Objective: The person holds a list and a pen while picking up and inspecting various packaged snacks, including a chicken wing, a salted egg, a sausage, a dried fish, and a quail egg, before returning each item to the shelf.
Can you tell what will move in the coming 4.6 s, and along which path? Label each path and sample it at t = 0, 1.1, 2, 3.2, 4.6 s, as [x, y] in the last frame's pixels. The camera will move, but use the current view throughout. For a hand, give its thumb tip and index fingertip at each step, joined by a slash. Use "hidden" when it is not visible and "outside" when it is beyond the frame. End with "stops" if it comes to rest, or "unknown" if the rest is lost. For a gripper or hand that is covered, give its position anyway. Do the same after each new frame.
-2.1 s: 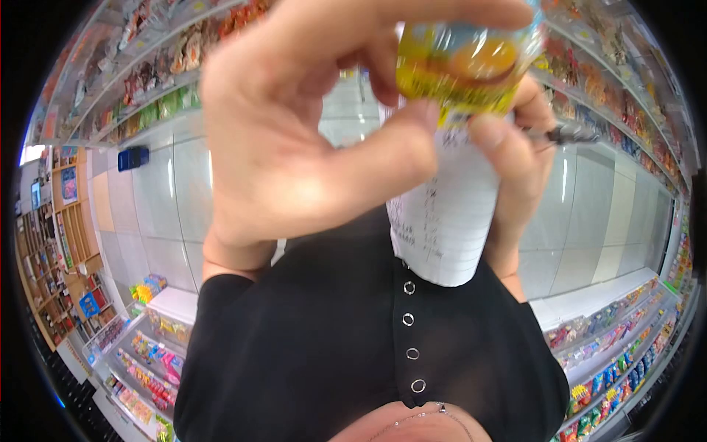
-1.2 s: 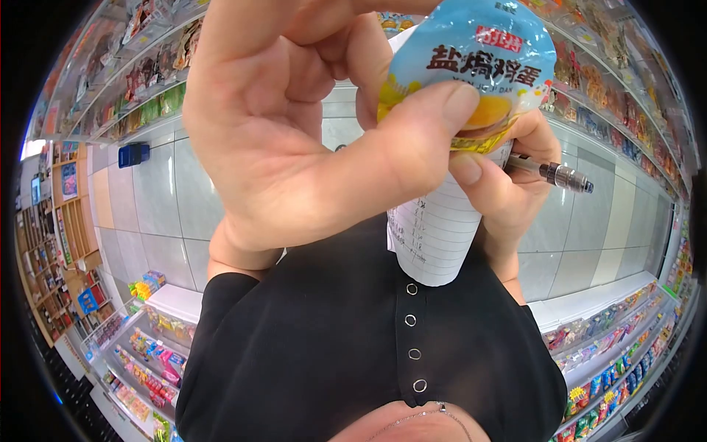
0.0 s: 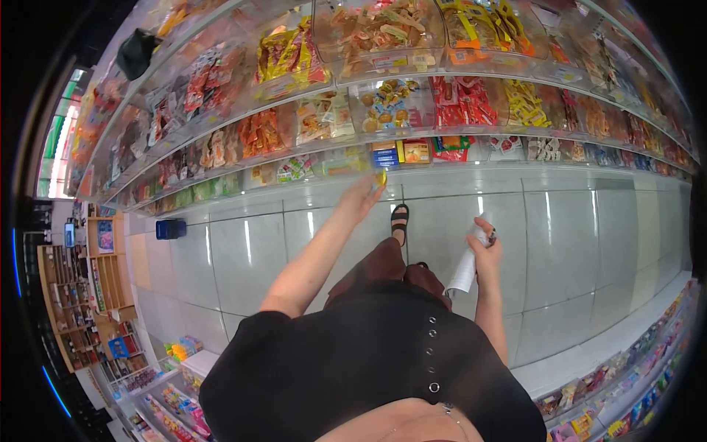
red sausage packet: hidden hidden hidden [468, 138] [483, 168]
white handwritten paper list: [466, 263] [506, 239] [554, 214] [488, 176] [529, 212]
black and clear pen: [490, 236] [514, 244] [560, 217] [510, 141] [529, 172]
left hand: [369, 182]/[372, 172] [426, 87]/[419, 86] [456, 96]/[446, 90] [450, 151]/[453, 139] [485, 174]/[480, 162]
right hand: [471, 238]/[477, 222] [508, 230]/[518, 234] [554, 211]/[558, 202] [485, 140]/[485, 146] [511, 182]/[504, 181]

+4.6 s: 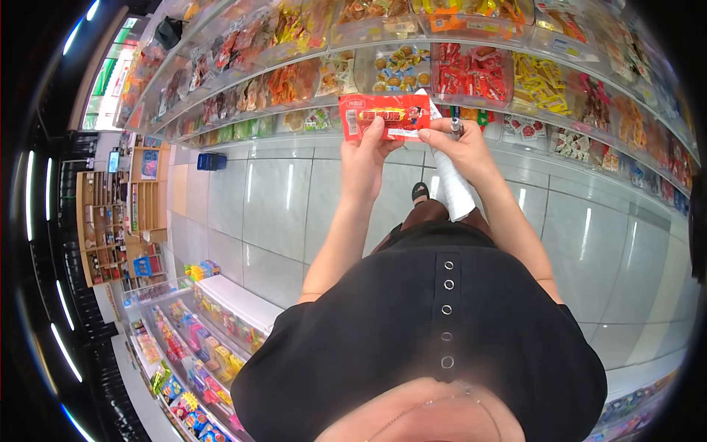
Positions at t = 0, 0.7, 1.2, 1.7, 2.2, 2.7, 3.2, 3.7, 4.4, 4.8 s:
red sausage packet: [386, 117] [387, 124] [391, 123] [395, 128] [407, 132] [433, 137] [462, 135] [490, 98] [500, 90] hidden
white handwritten paper list: [450, 171] [440, 167] [445, 170] [445, 172] [454, 180] [477, 189] [501, 194] [508, 168] [555, 185] [564, 269]
black and clear pen: [455, 129] [460, 134] [464, 131] [465, 134] [479, 144] [502, 154] [524, 160] [523, 134] [579, 190] [580, 279]
left hand: [377, 121]/[385, 112] [375, 129]/[383, 122] [378, 129]/[387, 122] [384, 136]/[391, 127] [395, 139]/[403, 132] [421, 144]/[429, 136] [452, 139]/[460, 130] [483, 87]/[492, 88] [510, 75]/[513, 87] [622, 149]/[618, 152]
right hand: [424, 135]/[422, 134] [427, 135]/[423, 134] [434, 130]/[430, 134] [437, 132]/[433, 136] [450, 142]/[444, 144] [474, 149]/[468, 150] [500, 153]/[495, 157] [505, 128]/[501, 133] [571, 172]/[564, 177] [587, 263]/[577, 265]

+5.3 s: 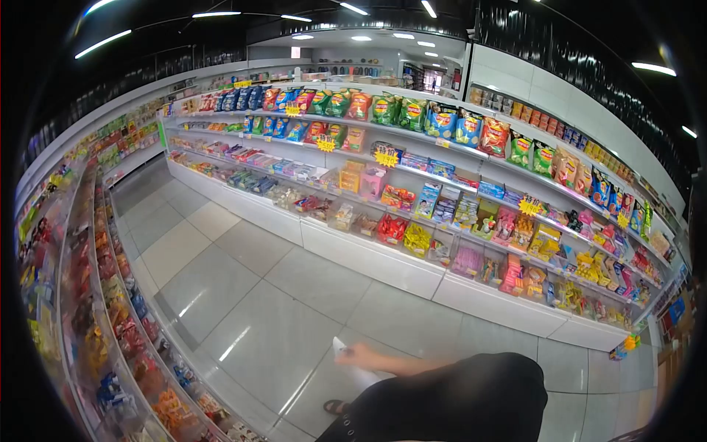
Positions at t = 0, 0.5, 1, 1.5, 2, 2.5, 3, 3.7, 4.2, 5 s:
yellow corn sausage packet: hidden hidden [263, 337] [224, 298] [186, 259] [190, 256] [193, 262] [196, 290] [224, 363] outside
white handwritten paper list: [351, 364] [315, 367] [303, 331] [257, 305] [209, 268] [216, 262] [220, 268] [220, 285] [231, 338] [233, 322]
black and clear pen: [346, 351] [302, 354] [286, 310] [249, 287] [211, 244] [214, 240] [217, 247] [209, 264] [208, 330] [214, 310]
left hand: [246, 394]/[249, 394] [256, 412]/[258, 409] [250, 350]/[255, 347] [217, 298]/[219, 296] [172, 261]/[180, 260] [177, 259]/[183, 257] [180, 266]/[185, 263] [192, 290]/[195, 293] [223, 375]/[224, 375] outside
right hand: [336, 361]/[344, 362] [298, 367]/[300, 366] [277, 323]/[280, 329] [235, 294]/[249, 295] [199, 253]/[199, 257] [204, 248]/[204, 254] [209, 256]/[208, 260] [203, 281]/[202, 283] [212, 345]/[215, 346] [214, 325]/[219, 325]

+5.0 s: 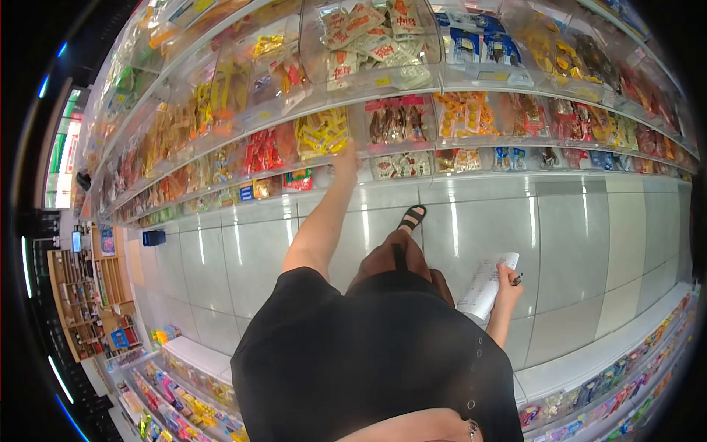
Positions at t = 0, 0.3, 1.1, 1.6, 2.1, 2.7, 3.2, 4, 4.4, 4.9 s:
clear dried fish packet with pink ends: hidden hidden hidden [416, 129] [566, 291] [569, 330] [559, 346] [550, 346] [556, 297] [555, 271]
white handwritten paper list: [485, 288] [495, 273] [497, 272] [498, 268] [525, 326] [510, 344] [499, 351] [482, 356] [486, 340] [496, 319]
black and clear pen: [517, 280] [529, 268] [526, 278] [526, 270] [530, 313] [530, 367] [516, 377] [497, 378] [513, 345] [523, 331]
left hand: [351, 143]/[359, 149] [380, 124]/[373, 124] [391, 141]/[369, 130] [403, 140]/[404, 131] [552, 258]/[559, 266] [581, 322]/[592, 318] [573, 344]/[585, 339] [576, 341]/[581, 345] [584, 303]/[587, 330] [577, 242]/[579, 273]
right hand: [503, 265]/[500, 268] [516, 251]/[514, 252] [518, 261]/[515, 264] [517, 253]/[511, 256] [575, 330]/[561, 297] [542, 345]/[540, 338] [528, 354]/[528, 349] [503, 355]/[509, 351] [511, 322]/[515, 316] [519, 304]/[521, 300]

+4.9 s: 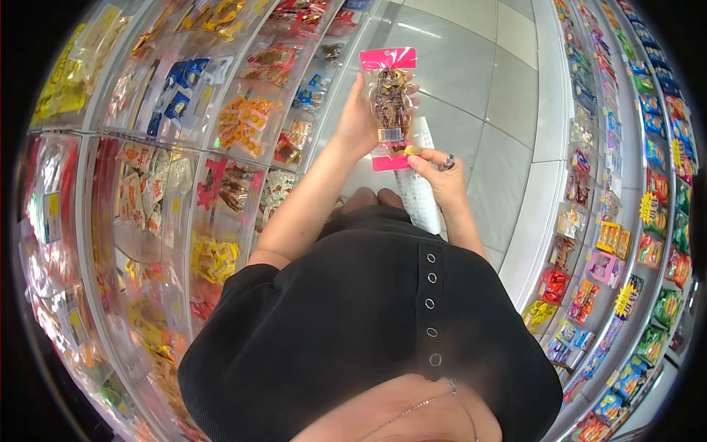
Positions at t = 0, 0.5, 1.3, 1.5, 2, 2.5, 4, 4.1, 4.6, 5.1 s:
clear dried fish packet with pink ends: [391, 107] [377, 113] [384, 113] [387, 117] [417, 147] [444, 154] [357, 117] [341, 114] [269, 166] [240, 228]
white handwritten paper list: [418, 190] [409, 187] [407, 186] [413, 182] [453, 183] [469, 206] [409, 155] [392, 170] [340, 225] [340, 266]
black and clear pen: [446, 164] [439, 158] [438, 160] [444, 155] [510, 138] [554, 162] [454, 59] [443, 78] [351, 120] [318, 161]
left hand: [363, 74]/[407, 78] [367, 109]/[378, 100] [378, 118]/[386, 106] [382, 123]/[386, 106] [419, 124]/[419, 94] [437, 133]/[434, 93] [300, 130]/[317, 86] [284, 132]/[294, 86] [242, 214]/[231, 155] [230, 293]/[195, 219]
right hand: [412, 160]/[411, 154] [409, 154]/[403, 153] [409, 155]/[405, 160] [416, 149]/[412, 144] [453, 122]/[450, 120] [503, 128]/[476, 118] [412, 30]/[378, 43] [386, 67]/[369, 64] [309, 144]/[287, 115] [268, 176]/[243, 161]

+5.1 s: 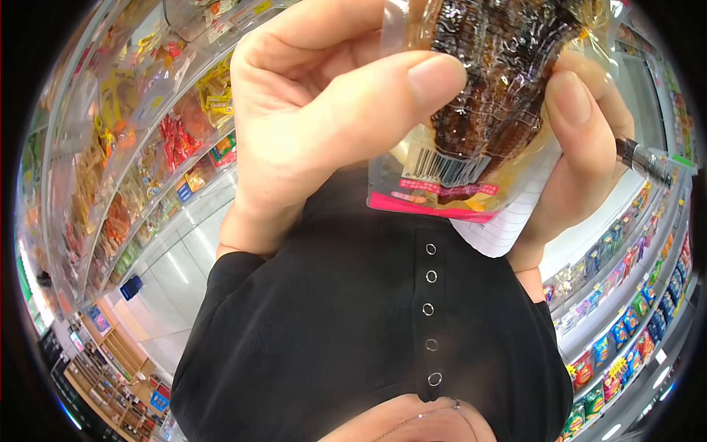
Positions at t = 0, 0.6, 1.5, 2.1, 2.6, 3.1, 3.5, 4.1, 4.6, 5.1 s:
clear dried fish packet with pink ends: [489, 72] [439, 79] [473, 103] [493, 111] [478, 97] [499, 85] [500, 91] [493, 87] [481, 80] [451, 73]
white handwritten paper list: [508, 215] [471, 235] [497, 238] [513, 241] [500, 224] [505, 228] [514, 228] [504, 218] [503, 219] [476, 194]
black and clear pen: [642, 160] [632, 167] [634, 170] [641, 186] [624, 153] [630, 174] [630, 179] [626, 174] [622, 181] [548, 145]
left hand: [406, 106]/outside [337, 144]/[377, 1] [421, 143]/[413, 9] [459, 151]/[458, 12] [428, 152]/[423, 1] [416, 160]/[419, 10] [402, 169]/[415, 11] [433, 126]/[452, 27] [415, 116]/[420, 21] [435, 72]/[437, 27]
right hand: [586, 98]/[536, 46] [558, 75]/[498, 48] [583, 104]/[527, 73] [599, 108]/[554, 80] [580, 85]/[534, 68] [574, 101]/[523, 83] [576, 111]/[517, 82] [556, 95]/[505, 75] [536, 115]/[510, 88] [468, 102]/[471, 86]

